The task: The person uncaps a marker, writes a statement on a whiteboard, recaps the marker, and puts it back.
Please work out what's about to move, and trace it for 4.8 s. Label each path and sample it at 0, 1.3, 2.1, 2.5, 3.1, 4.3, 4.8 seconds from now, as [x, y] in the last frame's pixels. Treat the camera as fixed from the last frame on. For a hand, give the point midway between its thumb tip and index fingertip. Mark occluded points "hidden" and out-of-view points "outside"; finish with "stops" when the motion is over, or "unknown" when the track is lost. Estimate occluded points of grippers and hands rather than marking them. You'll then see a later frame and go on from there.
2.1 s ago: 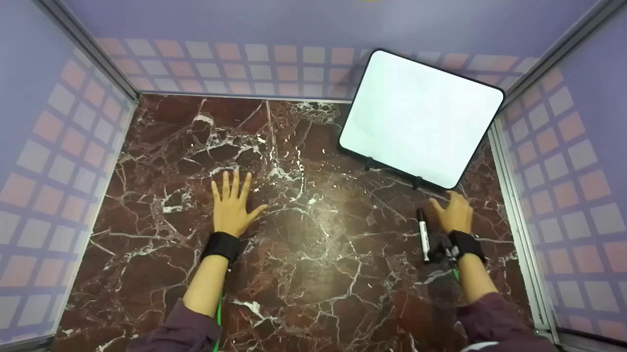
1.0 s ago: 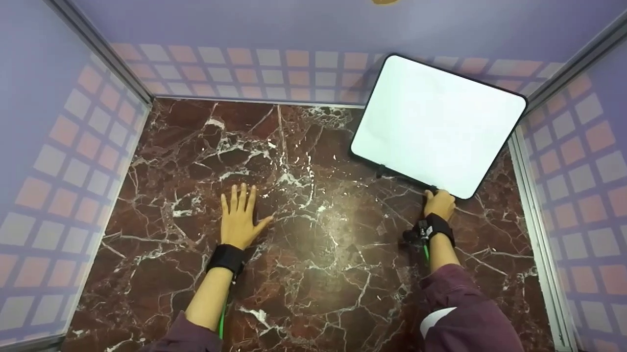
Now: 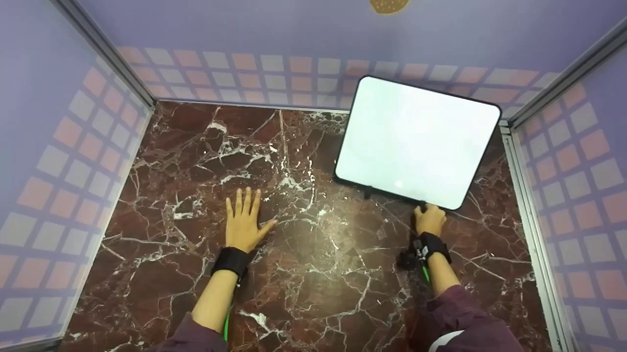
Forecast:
black-framed whiteboard: [417, 142] [359, 173] [349, 190] stops
white marker pen: [437, 255] [437, 255] [437, 255] [437, 255] [434, 246] [436, 212] [380, 227]
black marker cap: [433, 231] [433, 231] [433, 231] [433, 231] [432, 230] [426, 198] [359, 220]
right hand: [418, 201] [379, 229] [371, 246] [375, 246] [435, 227] [431, 208] [374, 223]

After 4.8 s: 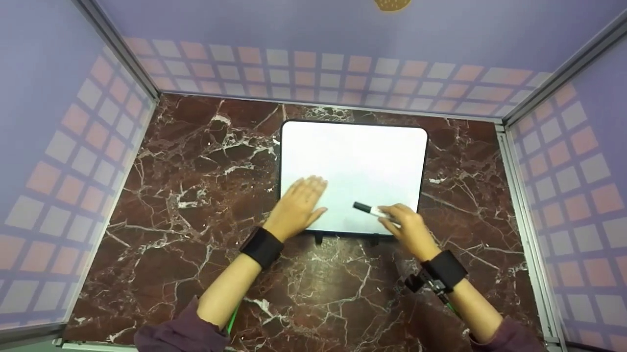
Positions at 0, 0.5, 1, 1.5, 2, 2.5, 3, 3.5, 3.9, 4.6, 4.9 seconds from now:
white marker pen: [381, 214] [363, 221] [359, 226] [355, 231] [354, 231] [353, 231] [356, 230] [371, 217] [380, 211] [382, 206] [383, 205]
black marker cap: [362, 207] [344, 218] hidden hidden hidden hidden hidden [321, 208] [285, 195] [252, 214] [252, 217]
left hand: [322, 192] [342, 208] [342, 221] [339, 231] [340, 232] [340, 232] [342, 232] [314, 210] [282, 196] [250, 211] [250, 214]
right hand: [376, 210] [357, 217] [353, 222] [351, 229] [351, 228] [352, 228] [355, 228] [371, 215] [374, 218] [376, 212] [377, 212]

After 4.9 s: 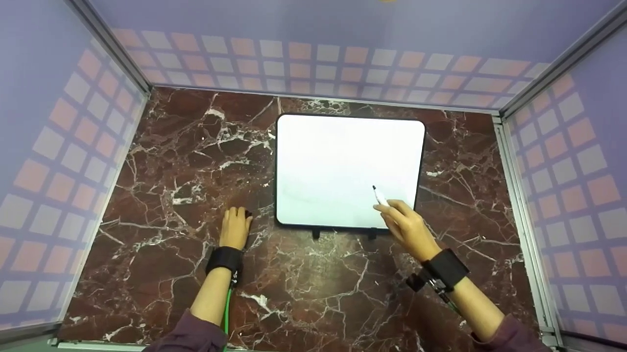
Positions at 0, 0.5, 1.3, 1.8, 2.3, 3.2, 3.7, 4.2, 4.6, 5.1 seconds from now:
white marker pen: [381, 199] [384, 198] [390, 211] [377, 189] [352, 181] [319, 178] [314, 172] [310, 181] [310, 188] [311, 183]
left hand: [246, 210] [248, 210] [267, 188] [275, 181] [273, 180] [273, 184] stops
right hand: [375, 206] [377, 205] [368, 191] [360, 178] [335, 172] [308, 168] [304, 165] [300, 173] [301, 180] [301, 174]

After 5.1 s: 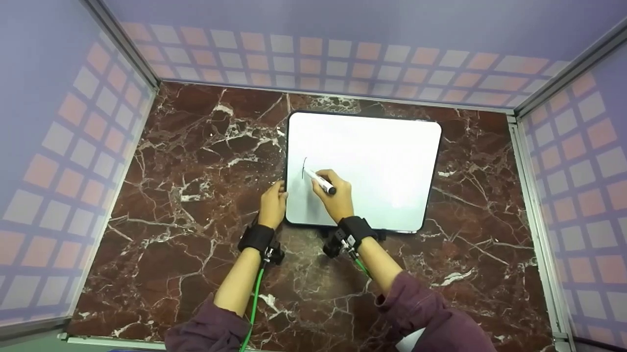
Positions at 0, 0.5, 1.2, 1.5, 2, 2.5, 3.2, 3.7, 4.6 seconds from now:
white marker pen: [321, 182] [327, 182] [332, 179] [331, 178] [330, 181] [329, 192] [337, 189] stops
right hand: [311, 173] [317, 173] [323, 168] [321, 167] [320, 171] [319, 183] [327, 179] stops

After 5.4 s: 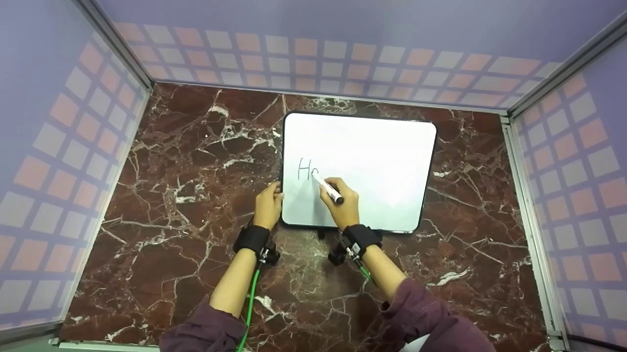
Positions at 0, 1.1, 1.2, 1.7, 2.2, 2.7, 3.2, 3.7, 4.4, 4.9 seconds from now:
white marker pen: [329, 190] [334, 195] [334, 195] [342, 184] [341, 180] [341, 181] [339, 189] [340, 195] [342, 195] [348, 185]
right hand: [320, 180] [325, 185] [326, 185] [333, 174] [333, 170] [333, 171] [331, 180] [331, 185] [333, 186] [339, 175]

